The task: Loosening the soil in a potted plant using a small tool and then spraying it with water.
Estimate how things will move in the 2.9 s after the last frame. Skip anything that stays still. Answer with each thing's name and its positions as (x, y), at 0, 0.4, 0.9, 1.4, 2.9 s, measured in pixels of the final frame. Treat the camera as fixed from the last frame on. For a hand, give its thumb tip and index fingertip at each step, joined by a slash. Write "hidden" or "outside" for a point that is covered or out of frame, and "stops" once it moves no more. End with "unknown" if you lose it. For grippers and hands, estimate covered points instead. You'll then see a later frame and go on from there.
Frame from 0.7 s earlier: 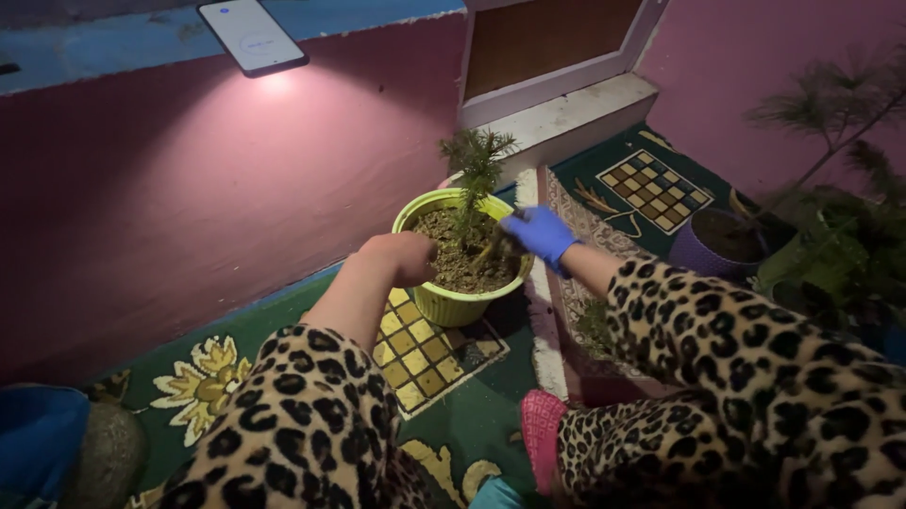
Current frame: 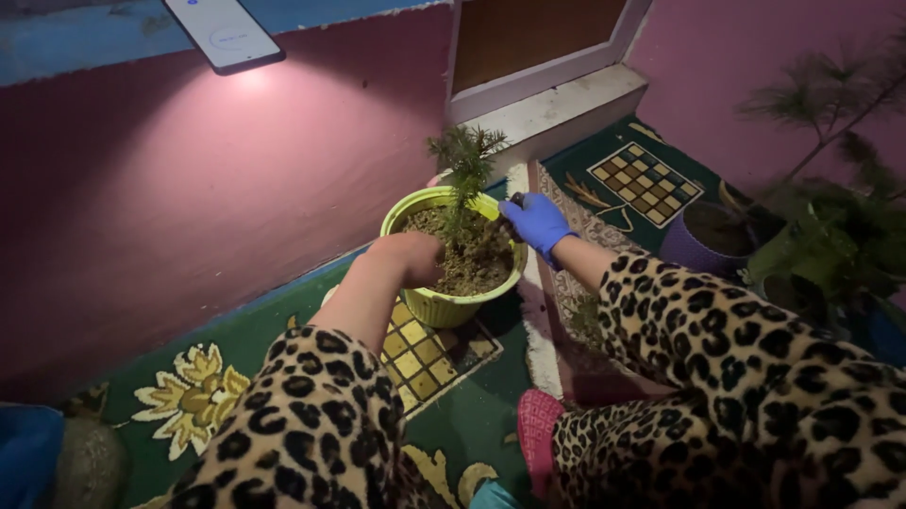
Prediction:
small hand gardening tool: (498, 226) (496, 224) (478, 251) (489, 214) (492, 220)
left hand: (443, 271)/(436, 267) (448, 270)/(441, 266) (446, 271)/(446, 251) (446, 266)/(446, 246) (429, 233)/(419, 235)
right hand: (498, 209)/(503, 224) (493, 208)/(498, 224) (481, 228)/(487, 244) (472, 210)/(483, 217) (481, 220)/(489, 226)

